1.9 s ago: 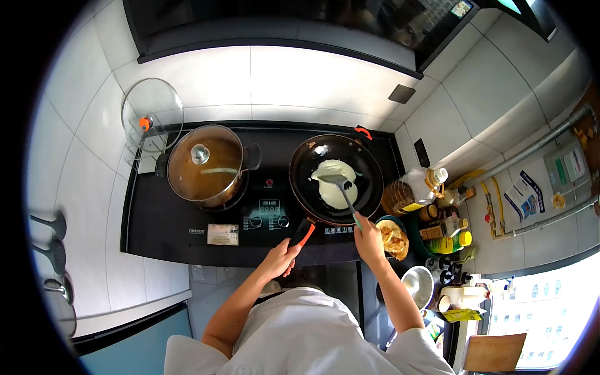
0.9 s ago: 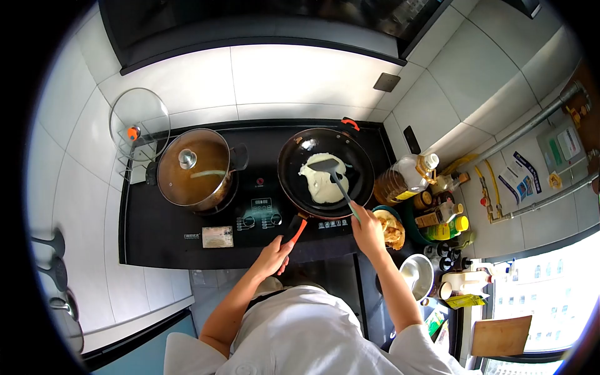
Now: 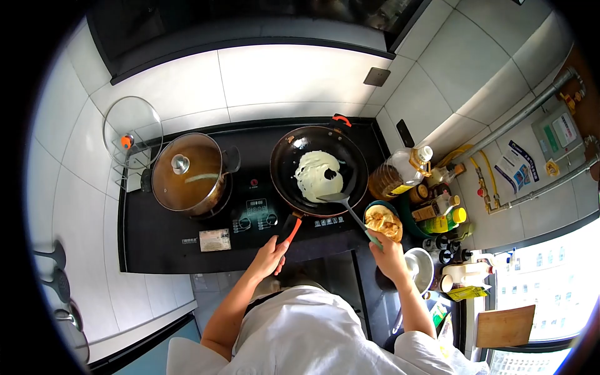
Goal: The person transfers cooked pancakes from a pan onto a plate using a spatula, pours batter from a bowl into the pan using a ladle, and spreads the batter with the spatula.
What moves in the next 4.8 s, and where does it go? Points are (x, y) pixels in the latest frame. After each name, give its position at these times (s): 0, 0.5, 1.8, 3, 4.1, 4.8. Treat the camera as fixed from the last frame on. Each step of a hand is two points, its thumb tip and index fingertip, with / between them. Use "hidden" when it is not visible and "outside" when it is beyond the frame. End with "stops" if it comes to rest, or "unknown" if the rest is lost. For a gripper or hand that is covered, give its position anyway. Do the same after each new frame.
grey spatula with mint green handle: (356, 217) (357, 185) (350, 188) (348, 208) (356, 193) (355, 193)
left hand: (288, 242)/(276, 235) (288, 242)/(278, 237) (288, 242)/(279, 238) (287, 243)/(277, 236) (324, 247)/(326, 230) (391, 272)/(386, 260)
right hand: (373, 244)/(372, 231) (372, 209)/(371, 196) (360, 216)/(361, 203) (365, 236)/(363, 222) (379, 234)/(387, 218) (395, 315)/(412, 308)

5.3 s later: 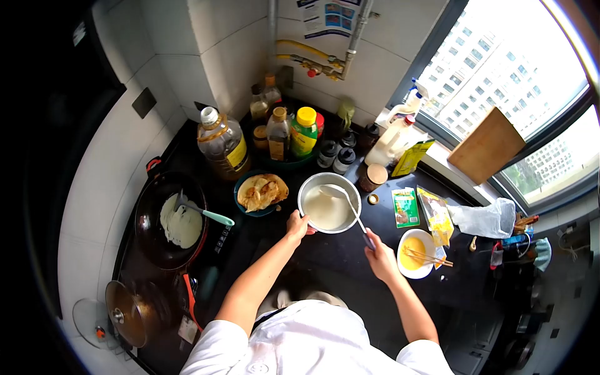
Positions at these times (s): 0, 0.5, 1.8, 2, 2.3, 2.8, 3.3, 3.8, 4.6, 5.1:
steel batter bowl: (329, 202) (222, 219) (114, 276) (111, 279) (101, 286) (103, 289) (101, 290) (102, 281) (106, 266) (99, 264)
metal ladle with purple handle: (354, 213) (272, 206) (143, 240) (142, 238) (133, 225) (179, 229) (156, 206) (169, 211) (188, 215) (192, 218)
left hand: (308, 214)/(307, 213) (202, 241)/(205, 233) (124, 292)/(128, 289) (120, 293)/(124, 291) (110, 301)/(113, 298) (112, 303)/(115, 299) (111, 302)/(114, 299) (113, 296)/(116, 292) (113, 282)/(112, 277) (106, 278)/(106, 273)
right hand: (366, 249)/(369, 230) (318, 245)/(300, 219) (136, 239)/(138, 237) (133, 234)/(135, 234) (127, 222)/(127, 222) (185, 237)/(181, 231) (176, 223)/(162, 213) (187, 228)/(173, 218) (214, 241)/(198, 230) (216, 242)/(199, 236)

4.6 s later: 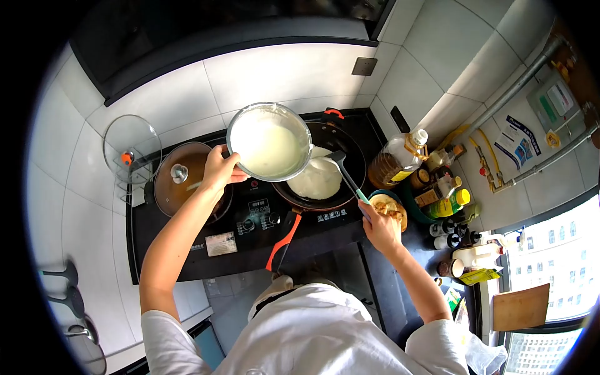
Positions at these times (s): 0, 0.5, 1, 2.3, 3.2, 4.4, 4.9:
steel batter bowl: (269, 142) (272, 135) (267, 134) (331, 179) (415, 269) (419, 256) (419, 256)
metal ladle with purple handle: (345, 180) (345, 184) (345, 188) (364, 196) (434, 281) (434, 281) hidden
left hand: (239, 154)/(233, 149) (239, 146)/(234, 140) (231, 142)/(228, 138) (288, 181)/(287, 175) (396, 266)/(394, 257) (310, 210)/(301, 191) (290, 242)/(286, 241)
right hand: (366, 220)/(362, 202) (365, 223)/(359, 207) (363, 225)/(361, 208) (404, 244)/(395, 217) (451, 310)/(461, 302) (396, 220)/(401, 208) (368, 200)/(365, 187)

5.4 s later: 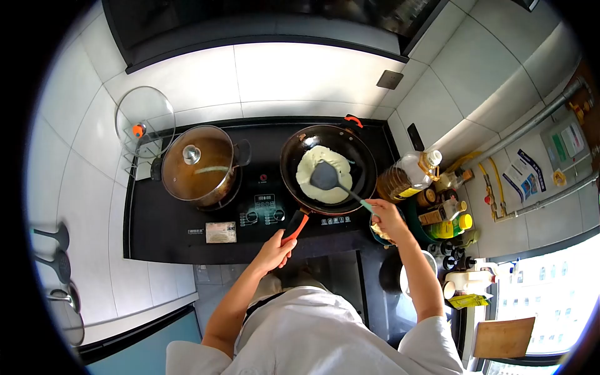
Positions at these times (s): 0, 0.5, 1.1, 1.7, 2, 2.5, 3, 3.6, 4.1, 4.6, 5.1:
grey spatula with mint green handle: (349, 191) (361, 197) (343, 183) (347, 191) (367, 179) (352, 170) (373, 177) (367, 188) (368, 195) (357, 189) (344, 191)
left hand: (296, 241)/(285, 231) (296, 242)/(284, 231) (294, 240)/(289, 239) (296, 242)/(286, 233) (295, 242)/(284, 231) (295, 241)/(284, 231) (296, 241)/(285, 232) (271, 225)/(277, 231) (285, 231)/(285, 231) (288, 245)/(282, 234) (286, 249)/(280, 238)
right hand: (373, 207)/(366, 202) (389, 211)/(381, 205) (369, 197)/(361, 192) (373, 203)/(366, 200) (391, 195)/(384, 190) (368, 185)/(364, 179) (388, 199)/(387, 192) (385, 221)/(384, 211) (383, 225)/(381, 215) (376, 215)/(371, 209) (369, 210)/(362, 205)

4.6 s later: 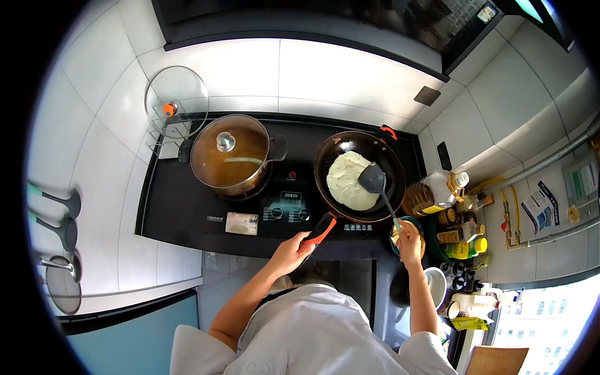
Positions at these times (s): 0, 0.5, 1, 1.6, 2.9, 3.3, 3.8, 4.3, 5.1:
grey spatula with mint green handle: (385, 200) (373, 200) (388, 195) (370, 180) (377, 205) (371, 199) (373, 199) (384, 215) (371, 217)
right hand: (401, 228)/(397, 221) (396, 222)/(390, 217) (397, 225)/(399, 213) (379, 209)/(381, 198) (389, 237)/(391, 225) (383, 227)/(384, 216) (387, 231)/(387, 220) (399, 246)/(400, 235) (383, 248)/(384, 237)

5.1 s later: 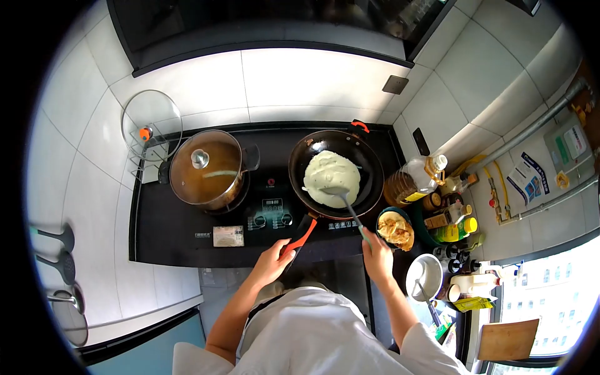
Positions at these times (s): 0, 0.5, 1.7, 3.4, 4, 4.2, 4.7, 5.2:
grey spatula with mint green handle: (352, 213) (358, 213) (362, 197) (360, 193) stops
left hand: (295, 252)/(288, 241) (295, 252)/(288, 240) (290, 255)/(286, 244) (267, 224)/(254, 219) (260, 227)/(248, 217) (245, 217)/(235, 209) (249, 219)/(241, 209) (206, 177)/(196, 166)
right hand: (367, 242)/(366, 230) (372, 246)/(372, 234) (372, 229)/(377, 217) unknown

